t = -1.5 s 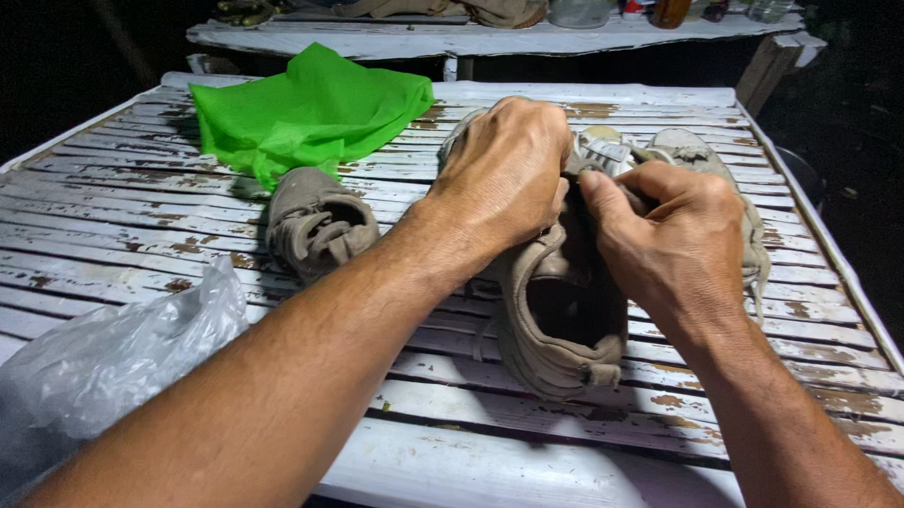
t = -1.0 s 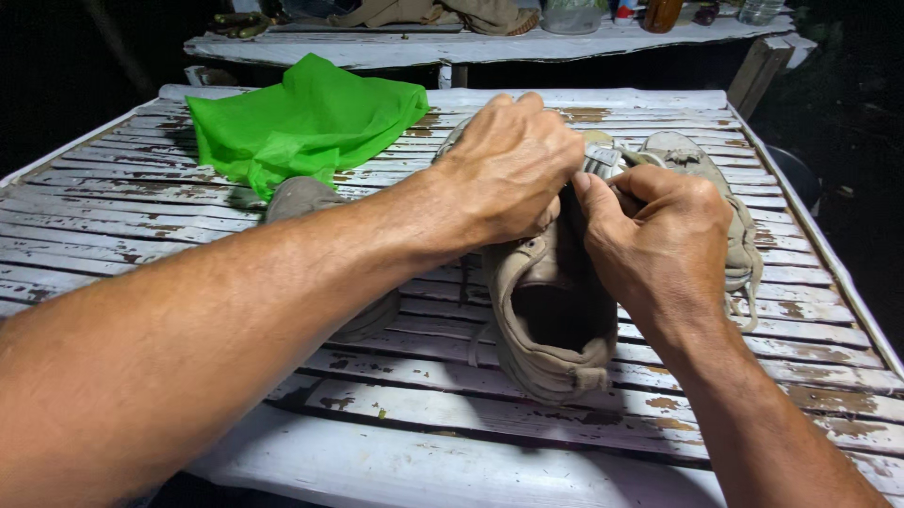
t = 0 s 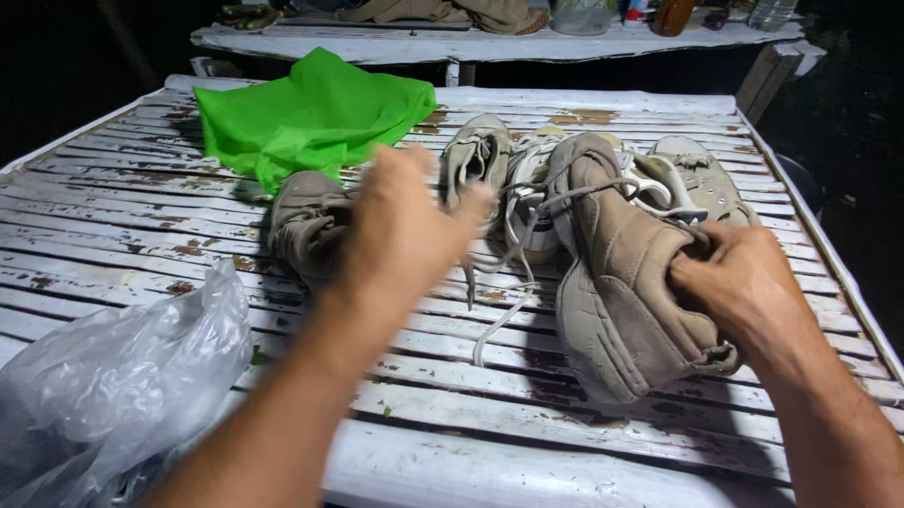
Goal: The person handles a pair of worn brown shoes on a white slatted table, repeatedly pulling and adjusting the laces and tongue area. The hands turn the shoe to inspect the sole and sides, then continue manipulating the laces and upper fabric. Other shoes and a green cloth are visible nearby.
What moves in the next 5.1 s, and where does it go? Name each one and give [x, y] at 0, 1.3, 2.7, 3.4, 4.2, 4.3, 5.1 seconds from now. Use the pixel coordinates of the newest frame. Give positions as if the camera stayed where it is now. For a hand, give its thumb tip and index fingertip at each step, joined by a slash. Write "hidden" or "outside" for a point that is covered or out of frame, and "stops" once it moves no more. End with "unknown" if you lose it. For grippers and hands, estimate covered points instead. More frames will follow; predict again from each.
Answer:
worn brown lace-up shoe: [629, 265] [625, 294] [730, 257] [745, 261] [641, 245] [641, 248] [601, 240]
left hand: [484, 192]/[436, 174] [624, 194]/[586, 243] [709, 160]/[673, 227] [610, 159]/[595, 153] [538, 177]/[525, 190] [541, 184]/[549, 205] [439, 142]/[463, 189]
right hand: [662, 259]/[669, 258] [659, 289]/[670, 211] [811, 229]/[787, 254] [848, 205]/[771, 214] [758, 227]/[706, 210] [755, 232]/[704, 216] [734, 230]/[672, 244]

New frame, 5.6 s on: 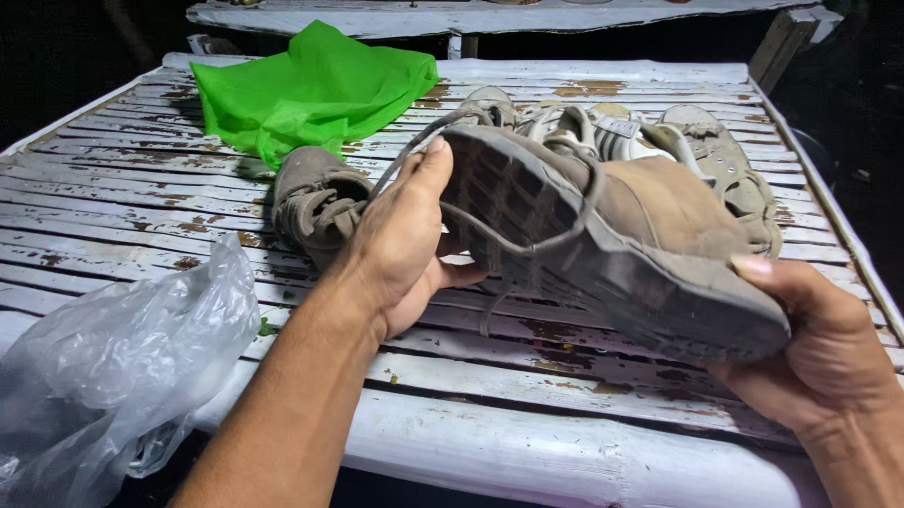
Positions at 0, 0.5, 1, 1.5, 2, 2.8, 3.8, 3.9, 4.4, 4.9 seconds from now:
worn brown lace-up shoe: [610, 237] [620, 234] [618, 229] [601, 222] [587, 204] [587, 218] [608, 222] [593, 221] [579, 223] [592, 222]
left hand: [434, 143]/[481, 158] [465, 171]/[484, 155] [462, 198]/[468, 149] [469, 187]/[484, 173] [425, 149]/[461, 160] [445, 123]/[435, 163] [441, 153]/[502, 211] [438, 157]/[504, 213] [447, 164]/[497, 209] [481, 112]/[473, 138]
right hand: [741, 271]/[693, 260] [750, 281]/[693, 227] [723, 289]/[706, 190] [746, 247]/[696, 207] [758, 277]/[710, 174] [693, 252]/[722, 200] [818, 210]/[742, 132] [803, 205]/[709, 134] [747, 236]/[685, 136] [667, 181]/[588, 201]

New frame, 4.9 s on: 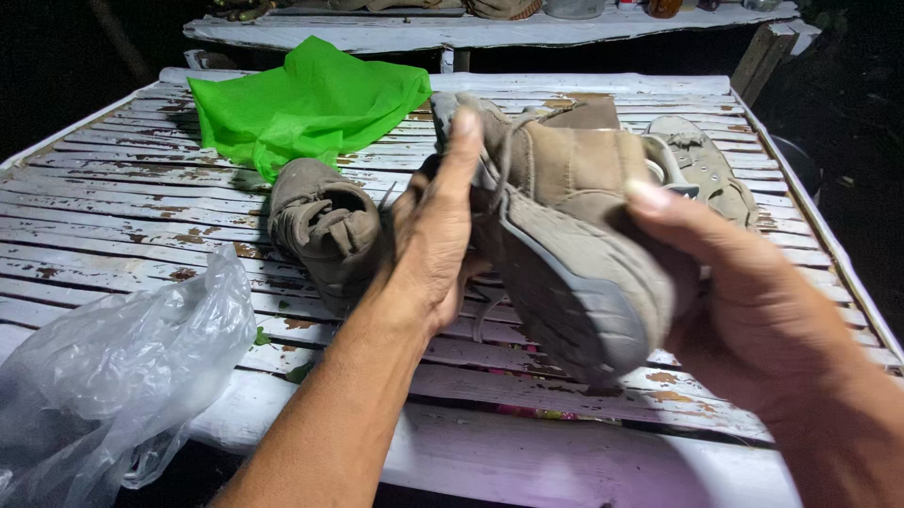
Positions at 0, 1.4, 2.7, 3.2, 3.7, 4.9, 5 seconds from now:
worn brown lace-up shoe: [572, 226] [567, 212] [795, 166] stops
worn brown lace-up shoe: [325, 230] [325, 230] [324, 202] [482, 199] [631, 205] [637, 189] [637, 195]
left hand: [462, 117]/[459, 142] [570, 247]/[518, 216] [393, 219]/[341, 178] [552, 326]/[547, 271] [682, 352]/[666, 311] [625, 215]/[629, 167] [627, 240]/[643, 197]
right hand: [646, 184]/[572, 204] [639, 191]/[590, 208] [745, 229]/[775, 223] [644, 253]/[657, 242] [714, 223]/[726, 215] [627, 250]/[666, 194] [634, 238]/[676, 194]

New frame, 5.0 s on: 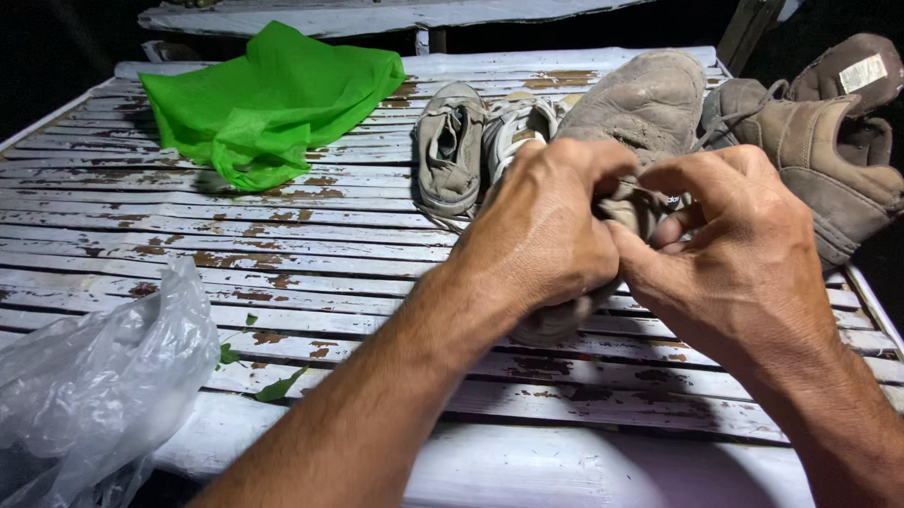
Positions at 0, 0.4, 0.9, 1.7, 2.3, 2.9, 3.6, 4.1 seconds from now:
worn brown lace-up shoe: [619, 190] [610, 202] [601, 206] [584, 248] [563, 248] [572, 253] [582, 255] [555, 237]
left hand: [610, 236]/[625, 191] [602, 207]/[609, 198] [624, 202]/[604, 201] [589, 220]/[578, 210] [526, 240]/[504, 271] [621, 218]/[599, 216] [601, 228]/[555, 217] [658, 251]/[615, 256]
right hand: [617, 233]/[659, 186] [651, 221]/[681, 190] [668, 208]/[685, 204] [640, 222]/[646, 188] [653, 213]/[653, 203] [661, 239]/[633, 185] [659, 212]/[659, 187] [651, 220]/[652, 187]

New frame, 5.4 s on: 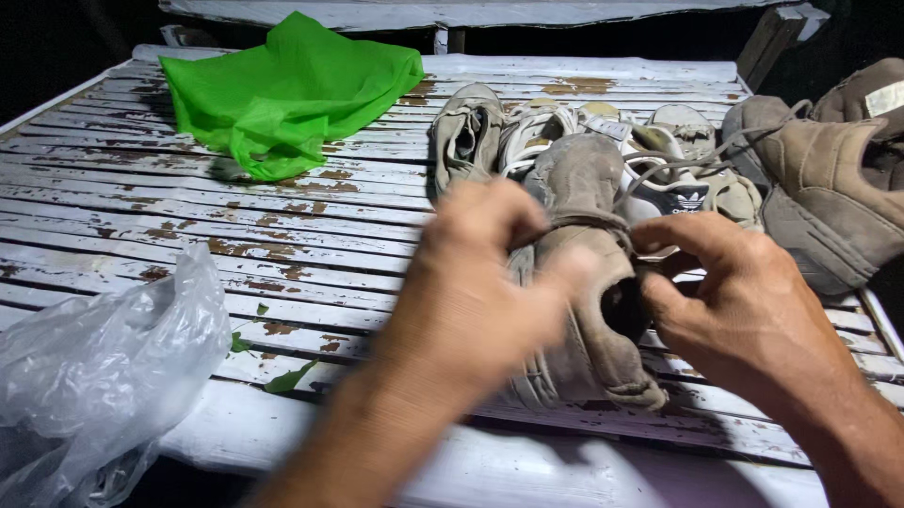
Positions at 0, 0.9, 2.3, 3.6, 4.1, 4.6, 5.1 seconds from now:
worn brown lace-up shoe: [582, 268] [573, 247] [574, 265] [573, 300] [570, 305] [573, 296] [580, 300]
left hand: [567, 265]/[535, 244] [568, 233]/[531, 251] [560, 225]/[533, 254] [565, 277]/[541, 248] [546, 243]/[547, 225] [534, 215]/[532, 210] [551, 231]/[537, 219]
right hand: [653, 279]/[640, 237] [592, 255]/[606, 250] [578, 260]/[601, 228] [685, 214]/[684, 172] [553, 276]/[559, 264] [589, 264]/[575, 247] [614, 244]/[603, 241]

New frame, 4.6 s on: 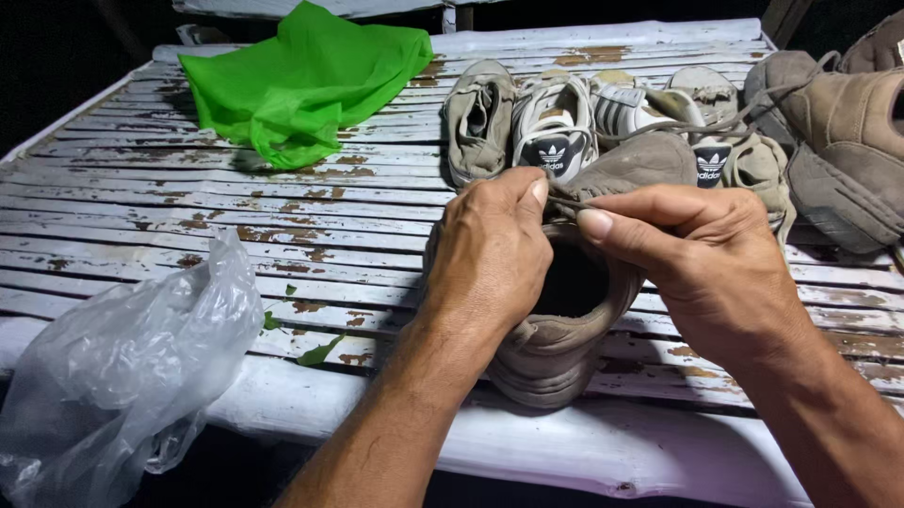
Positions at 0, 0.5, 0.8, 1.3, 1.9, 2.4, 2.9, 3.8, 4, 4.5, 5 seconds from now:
worn brown lace-up shoe: [582, 265] [590, 270] [574, 268] [575, 266] [566, 272] [555, 283] [604, 292] [617, 310] stops
left hand: [541, 185]/[540, 181] [559, 201]/[546, 190] [554, 186]/[569, 172] [555, 171]/[546, 204] [560, 173]/[569, 190] [573, 195]/[572, 151] [584, 204]/[571, 184] [585, 213]/[586, 231] [571, 202]/[576, 219] [581, 212]/[583, 224] [592, 225]/[589, 204]
right hand: [597, 232]/[583, 216] [624, 212]/[613, 211] [583, 227]/[593, 216] [562, 230]/[566, 215] [610, 217]/[609, 216] [608, 230]/[619, 243] [621, 211]/[618, 218] [627, 245]/[628, 245] [628, 252]/[626, 249] [630, 234]/[632, 227] [632, 236]/[630, 229]

